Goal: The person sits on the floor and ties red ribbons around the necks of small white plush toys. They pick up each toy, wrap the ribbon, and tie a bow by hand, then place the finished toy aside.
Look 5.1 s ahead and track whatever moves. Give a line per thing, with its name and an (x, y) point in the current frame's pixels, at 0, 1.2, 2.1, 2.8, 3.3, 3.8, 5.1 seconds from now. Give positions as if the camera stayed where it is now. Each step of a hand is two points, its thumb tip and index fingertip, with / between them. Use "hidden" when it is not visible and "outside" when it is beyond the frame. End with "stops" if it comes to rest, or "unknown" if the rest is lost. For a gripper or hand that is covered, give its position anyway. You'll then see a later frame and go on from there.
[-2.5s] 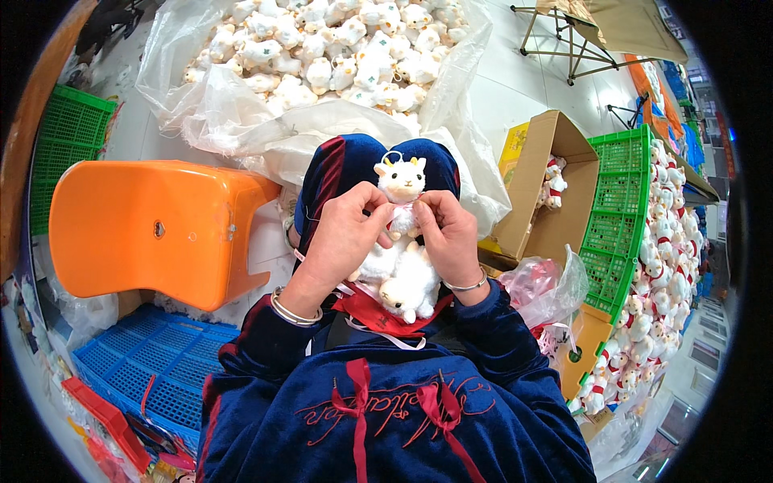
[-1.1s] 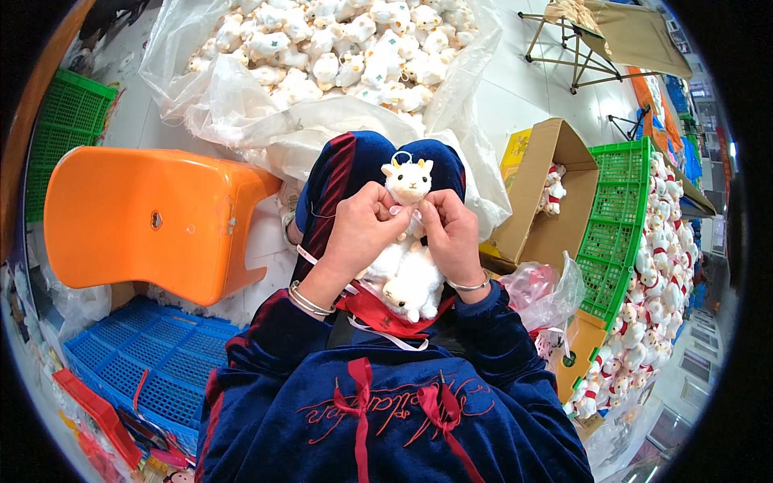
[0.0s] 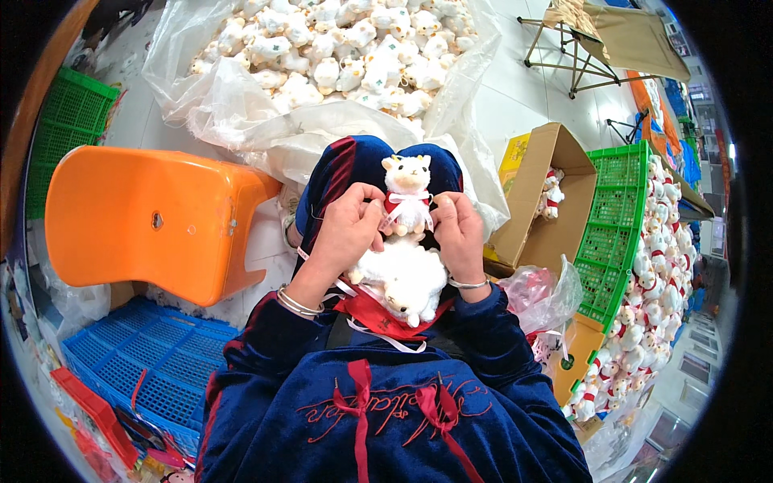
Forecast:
small white plush goat: (407, 194) (409, 192) (407, 191) (558, 188) hidden hidden hidden
small white plush goat: (415, 287) (415, 287) (415, 287) (415, 287) (413, 288) (419, 261) (416, 204)
red bandana with pale ribbon ties: (408, 202) (410, 199) (407, 198) (569, 193) hidden hidden hidden
left hand: (378, 204)/(383, 204) (397, 202)/(386, 200) (396, 196)/(387, 204) (379, 193)/(379, 193) (359, 195)/(359, 197) (378, 291)/(382, 281) (414, 225)/(420, 173)
right hand: (442, 199)/(433, 205) (420, 211)/(424, 220) (422, 196)/(422, 208) (572, 211)/(562, 212) (447, 282)/(452, 268) (427, 264)/(435, 233) (422, 278)/(429, 248)

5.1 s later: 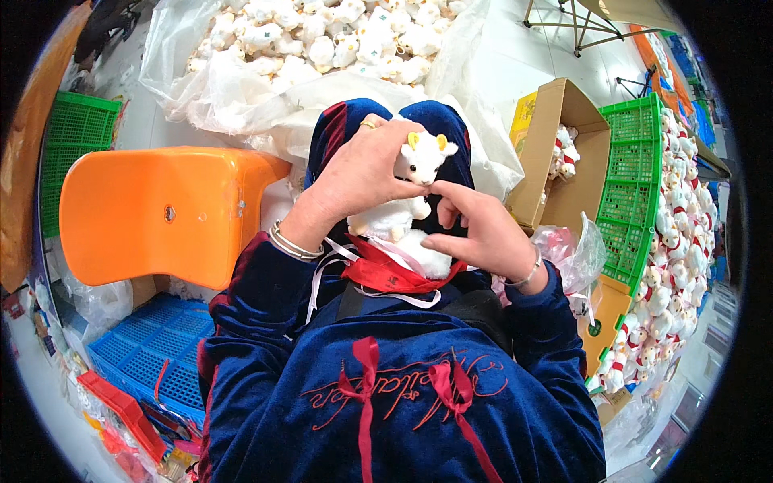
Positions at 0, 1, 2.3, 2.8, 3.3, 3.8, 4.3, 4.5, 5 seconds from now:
small white plush goat: (418, 162) (405, 156) (405, 156) (411, 174) (409, 174) (405, 176) stops
red bandana with pale ribbon ties: (396, 263) (443, 191) (434, 139) (430, 146) (431, 152) (440, 152) stops
left hand: (418, 183)/(418, 130) (431, 205)/(432, 192) (423, 137)/(422, 136) (404, 154)/(406, 146) (390, 196)/(409, 159) (402, 199)/(405, 152) (404, 189)/(399, 151) (403, 182)/(401, 155) (408, 187)/(408, 146)
right hand: (430, 236)/(435, 205) (464, 194)/(454, 188) (454, 134)/(452, 125) (405, 202)/(420, 172) (410, 193)/(419, 181) (473, 149)/(469, 144) (430, 159)/(431, 153) (435, 151)/(441, 141) (426, 150)/(429, 144)

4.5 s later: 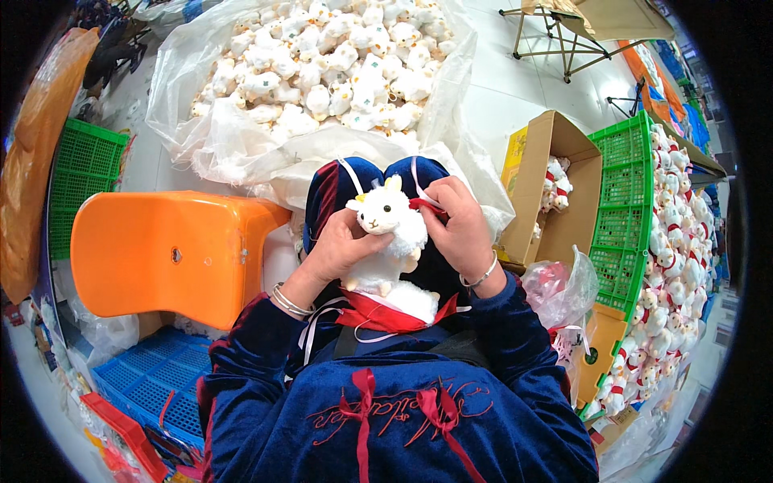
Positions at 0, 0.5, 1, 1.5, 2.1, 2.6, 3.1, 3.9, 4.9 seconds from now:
small white plush goat: (390, 222) (390, 227) (390, 216) (388, 211) (391, 212) (399, 206) (394, 207) (391, 206) (390, 215)
red bandana with pale ribbon ties: (425, 206) (425, 203) (414, 201) (413, 196) (417, 200) (428, 197) (399, 213) (386, 204) (387, 204)
left hand: (390, 237)/(389, 209) (395, 242)/(395, 202) (394, 231)/(389, 206) (391, 223)/(389, 203) (395, 227)/(391, 199) (405, 212)/(390, 208) (373, 228)/(368, 225) (376, 206)/(373, 201) (385, 193)/(392, 196)
right hand: (420, 206)/(426, 196) (412, 205)/(415, 199) (416, 204)/(412, 197) (417, 197)/(415, 193) (421, 195)/(419, 192) (421, 201)/(425, 200) (413, 196)/(418, 196) (402, 203)/(404, 195) (392, 210)/(387, 199)

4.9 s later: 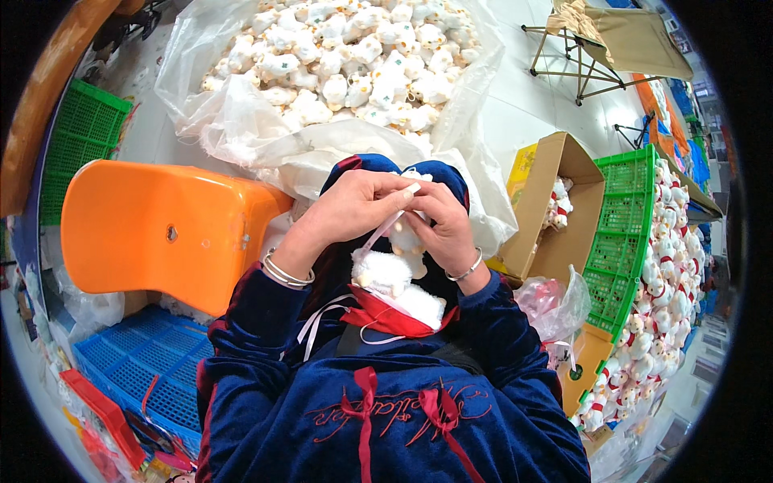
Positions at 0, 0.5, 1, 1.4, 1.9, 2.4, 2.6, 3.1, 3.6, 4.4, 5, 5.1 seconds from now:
red bandana with pale ribbon ties: (406, 205) (417, 192) (419, 193) (427, 196) (429, 196) (422, 195) (416, 192) (413, 201) (422, 197) (419, 201) stops
left hand: (407, 195)/(411, 198) (420, 201)/(420, 187) (422, 194)/(422, 187) (417, 193)/(419, 186) (417, 194)/(417, 189) (415, 195)/(413, 190) (415, 191)/(413, 188) (413, 204)/(413, 195) (411, 207)/(412, 197) (398, 212)/(408, 203) (409, 198)/(411, 207) (410, 201)/(413, 201)
right hand: (409, 212)/(406, 201) (427, 189)/(424, 186) (423, 185)/(418, 180) (442, 187)/(443, 183) (441, 184)/(455, 182) (431, 193)/(430, 201) (418, 199)/(424, 201) (422, 201)/(416, 193) (439, 178)/(434, 186) (418, 209)/(431, 202) (412, 207)/(421, 198) (416, 202)/(422, 196)

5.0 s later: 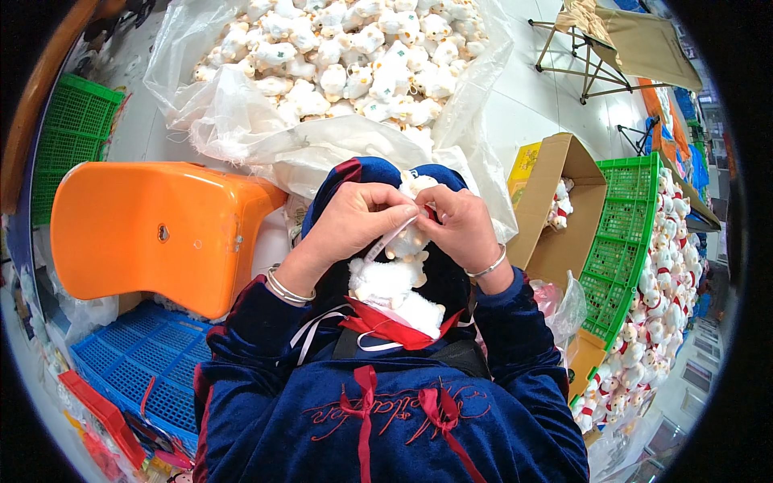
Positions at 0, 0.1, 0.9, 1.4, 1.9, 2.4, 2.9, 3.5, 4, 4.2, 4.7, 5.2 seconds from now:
small white plush goat: (412, 219) (413, 219) (416, 219) (420, 218) (425, 216) (430, 220) stops
red bandana with pale ribbon ties: (419, 214) (421, 211) (429, 210) (438, 211) (440, 212) (447, 217) stops
left hand: (411, 207)/(413, 215) (412, 210)/(414, 209) (424, 203)/(423, 202) (434, 203)/(430, 209) (424, 210)/(421, 206) (439, 219)/(435, 215) (435, 214)/(432, 209) stops
right hand: (413, 214)/(422, 204) (418, 209)/(424, 202) (431, 197)/(429, 203) (451, 189)/(443, 200) (451, 210)/(452, 219) (454, 213)/(445, 215) (454, 205)/(447, 214) (449, 209)/(444, 211) (466, 209)/(460, 210) (466, 210)/(460, 210) (459, 215)/(461, 210) (457, 201)/(454, 219)

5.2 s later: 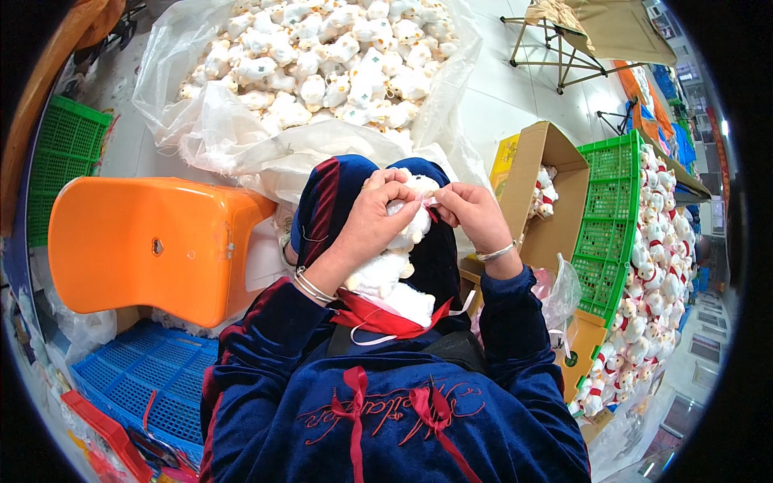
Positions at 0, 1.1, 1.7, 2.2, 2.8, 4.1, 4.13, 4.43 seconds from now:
right hand: (436, 191)/(435, 209) (431, 205)/(436, 197) (426, 208)/(429, 203) (429, 200)/(431, 201) (430, 194)/(433, 195) (424, 208)/(420, 202) stops

